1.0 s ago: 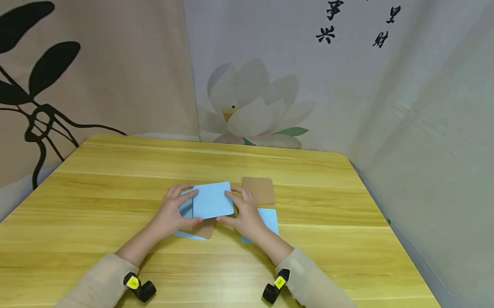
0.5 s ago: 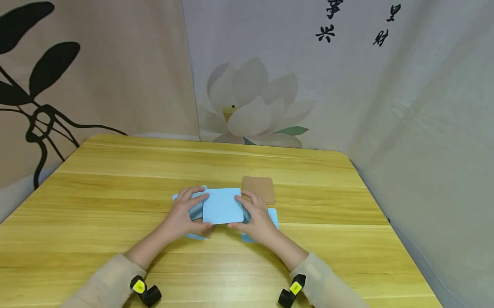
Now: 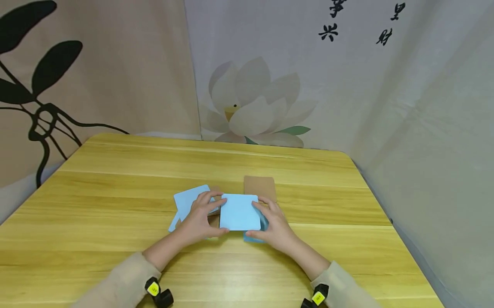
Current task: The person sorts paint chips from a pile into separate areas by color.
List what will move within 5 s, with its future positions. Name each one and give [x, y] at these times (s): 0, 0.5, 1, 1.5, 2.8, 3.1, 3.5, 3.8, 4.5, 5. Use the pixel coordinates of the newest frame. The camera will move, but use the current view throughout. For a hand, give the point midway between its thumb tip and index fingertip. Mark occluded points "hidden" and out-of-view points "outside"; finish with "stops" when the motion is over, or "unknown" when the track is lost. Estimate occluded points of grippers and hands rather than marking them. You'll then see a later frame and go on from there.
light blue paint chip: [240, 212] [257, 218] [263, 222] stops
left hand: [224, 215] [241, 220] [248, 224] [247, 225] [206, 209] [195, 207] [183, 206] stops
right hand: [244, 217] [261, 223] [266, 226] [266, 229] [231, 214] [222, 208] [211, 202] [203, 201] [196, 203] [196, 205]

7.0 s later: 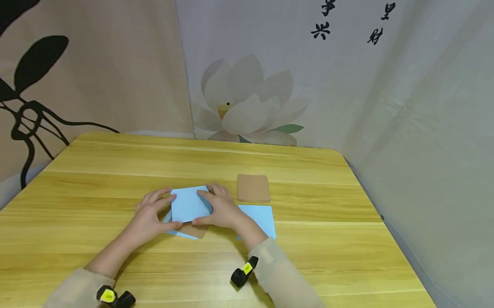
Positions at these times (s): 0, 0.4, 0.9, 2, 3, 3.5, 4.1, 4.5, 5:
light blue paint chip: [191, 204] [200, 207] [216, 212] [255, 221] stops
left hand: [175, 208] [183, 211] [200, 216] [240, 224] [240, 226] [230, 217] [201, 207] [190, 205] [183, 203]
right hand: [191, 205] [200, 208] [217, 215] [256, 225] [257, 226] [251, 219] [229, 209] [217, 205] [204, 201]

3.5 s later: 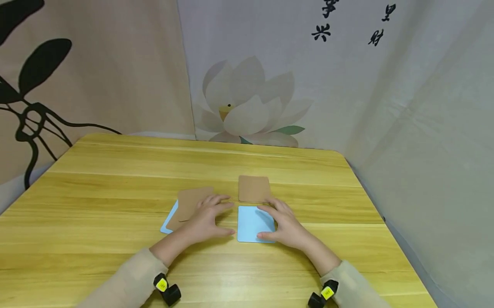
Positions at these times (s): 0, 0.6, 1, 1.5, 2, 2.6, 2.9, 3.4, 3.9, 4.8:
brown paint chip: [194, 202] [194, 202] [194, 202] [194, 202] [197, 204] [197, 203] [197, 204] [198, 202] [204, 201] [241, 194]
left hand: [230, 218] [202, 207] [191, 206] [184, 204] [182, 205] [183, 206] [182, 207] [183, 205] [190, 205] [227, 195]
right hand: [252, 220] [230, 210] [218, 206] [205, 202] [200, 203] [200, 204] [200, 204] [201, 202] [208, 201] [244, 195]

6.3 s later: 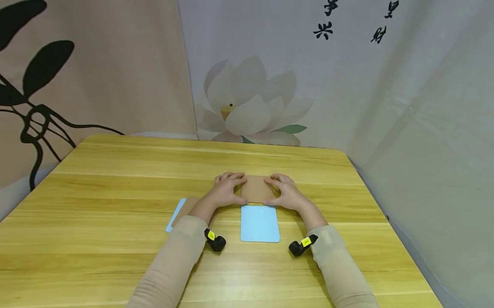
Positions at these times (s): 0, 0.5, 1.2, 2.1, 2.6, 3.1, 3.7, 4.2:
brown paint chip: [188, 210] [188, 210] [188, 210] [188, 210] [188, 210] [199, 219] stops
left hand: [244, 189] [243, 189] [233, 188] [205, 205] [191, 215] [185, 213] stops
right hand: [259, 190] [260, 189] [252, 190] [231, 201] [213, 213] [201, 219] stops

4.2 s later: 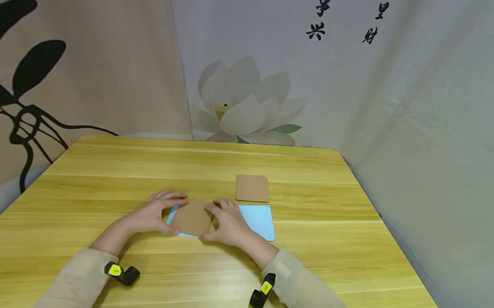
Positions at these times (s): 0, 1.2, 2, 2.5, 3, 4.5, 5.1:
brown paint chip: [191, 217] [225, 203] [247, 190] [254, 188] stops
left hand: [180, 216] [214, 204] [237, 192] [243, 189] [243, 189] [233, 191] [216, 202]
right hand: [198, 220] [231, 206] [252, 193] [258, 190] [257, 190] [251, 190] [238, 198]

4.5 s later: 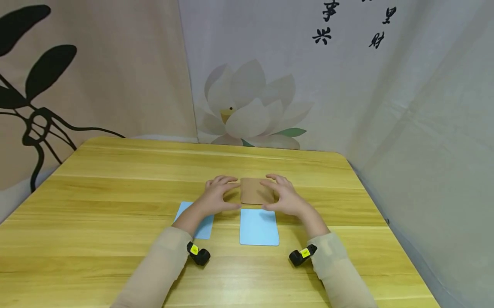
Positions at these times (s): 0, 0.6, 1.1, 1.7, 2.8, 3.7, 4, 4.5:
light blue paint chip: [194, 220] [194, 220] [194, 220] [194, 220] [194, 220] [195, 220] [199, 215] [219, 216]
left hand: [237, 194] [221, 204] [206, 214] [189, 220] [181, 220] [182, 221] [188, 217] [209, 219]
right hand: [256, 193] [243, 201] [231, 207] [212, 216] [200, 223] [201, 222] [206, 217] [227, 219]

